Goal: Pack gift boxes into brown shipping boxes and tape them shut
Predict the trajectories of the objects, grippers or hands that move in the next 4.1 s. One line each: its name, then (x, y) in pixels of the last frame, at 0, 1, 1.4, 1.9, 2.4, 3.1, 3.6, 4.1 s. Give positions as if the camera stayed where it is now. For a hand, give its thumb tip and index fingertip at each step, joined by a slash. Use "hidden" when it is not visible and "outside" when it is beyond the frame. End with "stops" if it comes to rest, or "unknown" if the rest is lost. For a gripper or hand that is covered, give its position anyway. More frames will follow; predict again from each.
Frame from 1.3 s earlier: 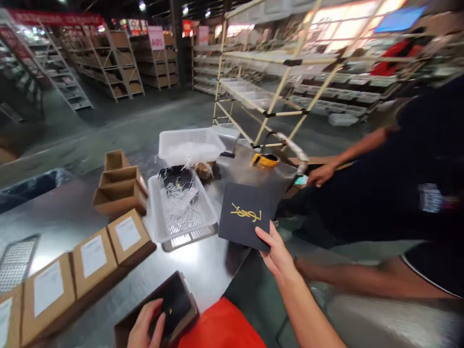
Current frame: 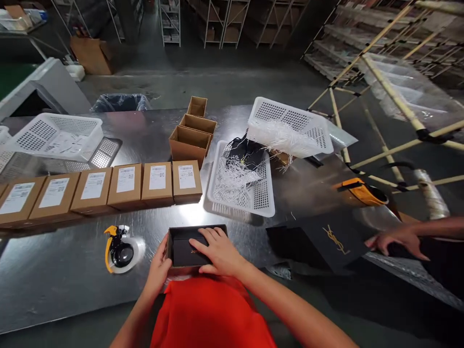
black gift box with gold logo: (194, 246) (194, 254) (193, 251) (193, 246) (226, 225) (333, 250) (346, 242) (329, 242)
open brown shipping box: (197, 253) (199, 258) (199, 255) (198, 252) (196, 255) (189, 256) (190, 260) (190, 263)
folded black gift bag: hidden hidden hidden hidden hidden (203, 257) (199, 260) (195, 262)
left hand: (171, 260)/(169, 235) (170, 262)/(170, 236) (171, 262)/(169, 236) (171, 260)/(169, 235) (170, 258)/(165, 236) (208, 258)/(207, 251) unknown
right hand: (197, 276)/(190, 241) (202, 272)/(191, 244) (199, 264)/(185, 241) (203, 263)/(188, 238) (250, 244)/(248, 214) (355, 272)/(334, 260) (363, 262)/(352, 257) (347, 256)/(346, 254)

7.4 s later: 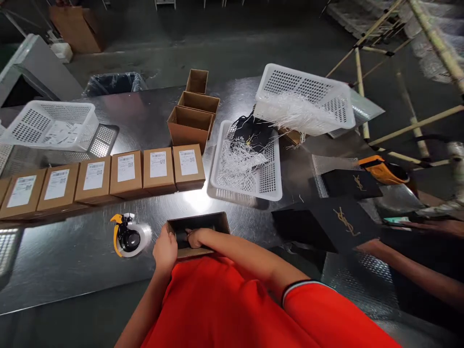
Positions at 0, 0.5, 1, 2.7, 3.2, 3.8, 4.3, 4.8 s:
open brown shipping box: (198, 236) (175, 219) (156, 205) (148, 203) stops
open brown shipping box: (191, 128) (191, 128) (193, 119) hidden hidden (221, 257) (213, 246) (208, 238)
black paper gift bag: (253, 132) (253, 132) (253, 132) (251, 137) (277, 131) (236, 216) (211, 224) (262, 238)
folded black gift bag: (190, 235) (174, 220) (160, 206) hidden (158, 206) stops
right hand: (178, 244)/(176, 237) (211, 164)/(204, 160) (207, 120)/(201, 122) (266, 131)/(262, 132) (323, 133)/(313, 126) (280, 241)/(260, 221) (240, 237)/(232, 233) (278, 249)/(269, 231)

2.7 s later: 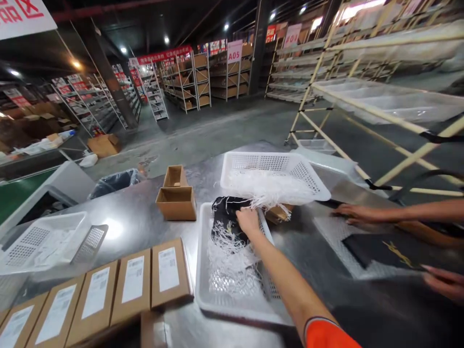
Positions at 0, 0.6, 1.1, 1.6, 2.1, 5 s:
black paper gift bag: (230, 219) (227, 251) outside outside outside hidden
right hand: (240, 215)/(237, 214) (267, 264)/(255, 249) outside outside outside unknown

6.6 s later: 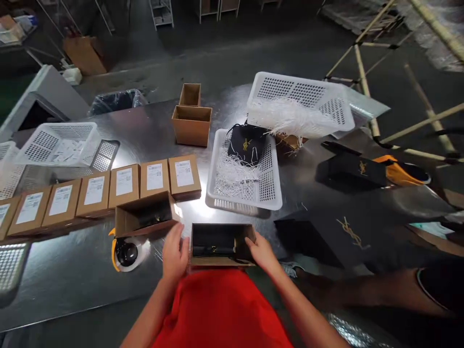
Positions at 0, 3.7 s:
open brown shipping box: (222, 246) (135, 225)
open brown shipping box: (190, 95) (240, 36)
left hand: (182, 234)/(181, 222) (113, 224)/(111, 221)
right hand: (245, 237)/(241, 227) (208, 92)/(210, 98)

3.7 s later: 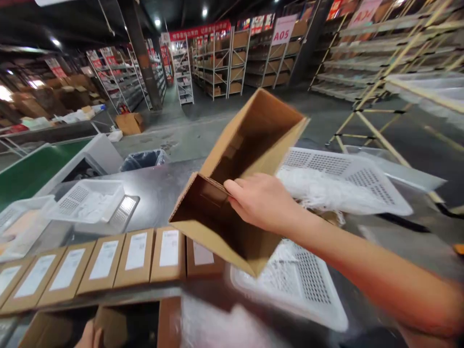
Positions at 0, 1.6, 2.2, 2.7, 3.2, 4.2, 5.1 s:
open brown shipping box: (134, 325) (113, 335) stops
open brown shipping box: (221, 227) (196, 344) outside hidden hidden outside outside
open brown shipping box: (255, 140) outside outside stops
black paper gift bag: (270, 213) (270, 213) (270, 213) (271, 213) (290, 229) (235, 265) outside
left hand: (108, 322)/(107, 314) outside outside unknown
right hand: (232, 194)/(233, 197) outside (308, 271)/(299, 263) (284, 215)/(286, 216) (316, 251)/(308, 243) (299, 257)/(295, 257) (246, 294)/(255, 311)

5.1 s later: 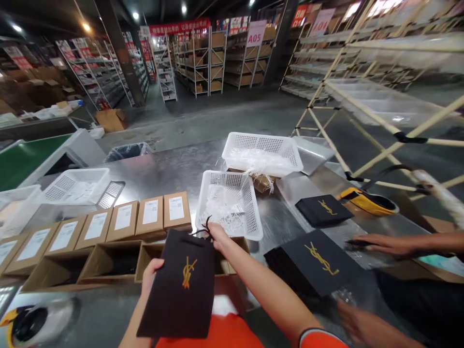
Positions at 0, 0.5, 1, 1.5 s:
black paper gift bag: (181, 282) (169, 275) (161, 265) (182, 262)
left hand: (169, 261)/(178, 259) (152, 237)/(172, 237) (112, 251)/(140, 231) (147, 246)/(159, 239)
right hand: (200, 219)/(205, 226) (208, 240)/(189, 239) (202, 255)/(196, 258) (202, 229)/(203, 216)

